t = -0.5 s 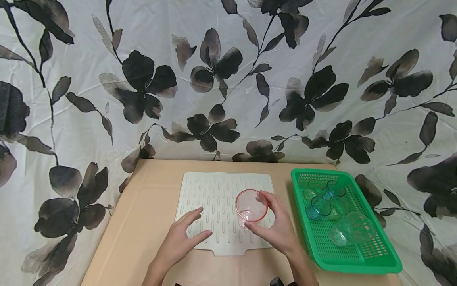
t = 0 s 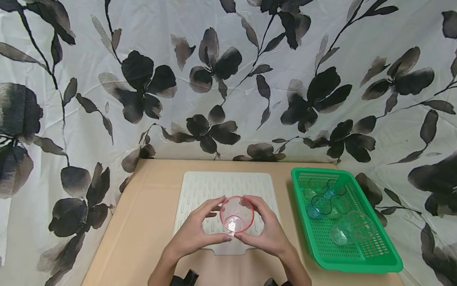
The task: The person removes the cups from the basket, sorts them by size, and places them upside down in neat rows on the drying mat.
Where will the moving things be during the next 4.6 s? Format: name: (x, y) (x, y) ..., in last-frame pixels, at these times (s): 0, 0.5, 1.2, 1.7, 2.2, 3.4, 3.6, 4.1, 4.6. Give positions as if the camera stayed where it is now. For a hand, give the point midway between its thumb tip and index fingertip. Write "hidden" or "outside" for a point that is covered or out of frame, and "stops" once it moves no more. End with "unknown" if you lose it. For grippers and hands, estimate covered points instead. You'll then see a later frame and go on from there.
tall pink transparent cup: (236, 215) (229, 219) (223, 215) (222, 216) (215, 216) (213, 223) (208, 224) (206, 201) (204, 185)
left hand: (227, 218) (229, 222) (222, 217) (221, 218) (211, 217) (198, 236) (197, 236) (181, 230) (176, 235)
right hand: (237, 217) (230, 220) (222, 226) (214, 231) (223, 231) (227, 211) (216, 212) (202, 194) (200, 177)

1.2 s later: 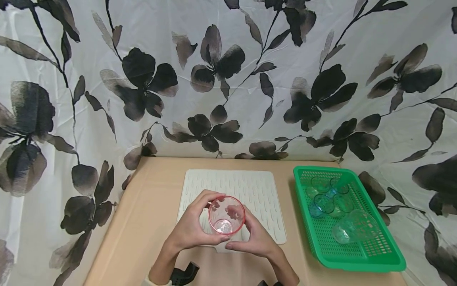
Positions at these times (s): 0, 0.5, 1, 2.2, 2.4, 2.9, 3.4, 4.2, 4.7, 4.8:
tall pink transparent cup: (226, 216) (226, 217) (219, 217) (216, 224) (211, 225) (209, 202) (207, 185) (200, 173) stops
left hand: (226, 218) (224, 219) (215, 218) (202, 236) (201, 237) (184, 230) (178, 234) (184, 236) (184, 236) unknown
right hand: (225, 227) (217, 231) (226, 231) (231, 212) (220, 213) (206, 195) (202, 177) (195, 164) stops

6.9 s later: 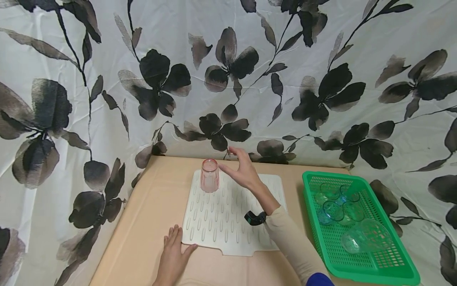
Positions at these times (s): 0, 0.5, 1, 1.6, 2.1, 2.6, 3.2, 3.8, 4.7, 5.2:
tall clear cup: (364, 238) (364, 238) (364, 238) (364, 238) (364, 238) (364, 238) (364, 238) (364, 238) (360, 231) (362, 226)
right hand: (223, 157) (243, 159) (265, 163) (302, 170) (331, 184) (362, 200) (381, 218) (380, 230) (374, 233) (375, 225)

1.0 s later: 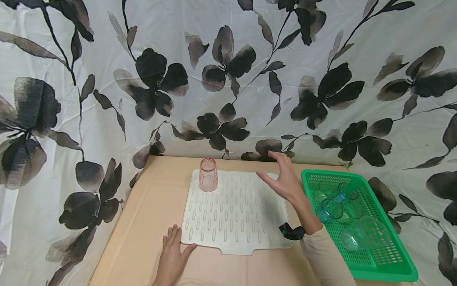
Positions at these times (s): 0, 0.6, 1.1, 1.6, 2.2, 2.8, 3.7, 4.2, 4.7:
tall clear cup: (363, 234) (363, 234) (363, 234) (363, 234) (363, 234) (363, 234) (360, 231) (361, 226) (361, 216)
right hand: (263, 163) (300, 169) (329, 183) (360, 198) (379, 216) (378, 228) (373, 231) (374, 223) (372, 213)

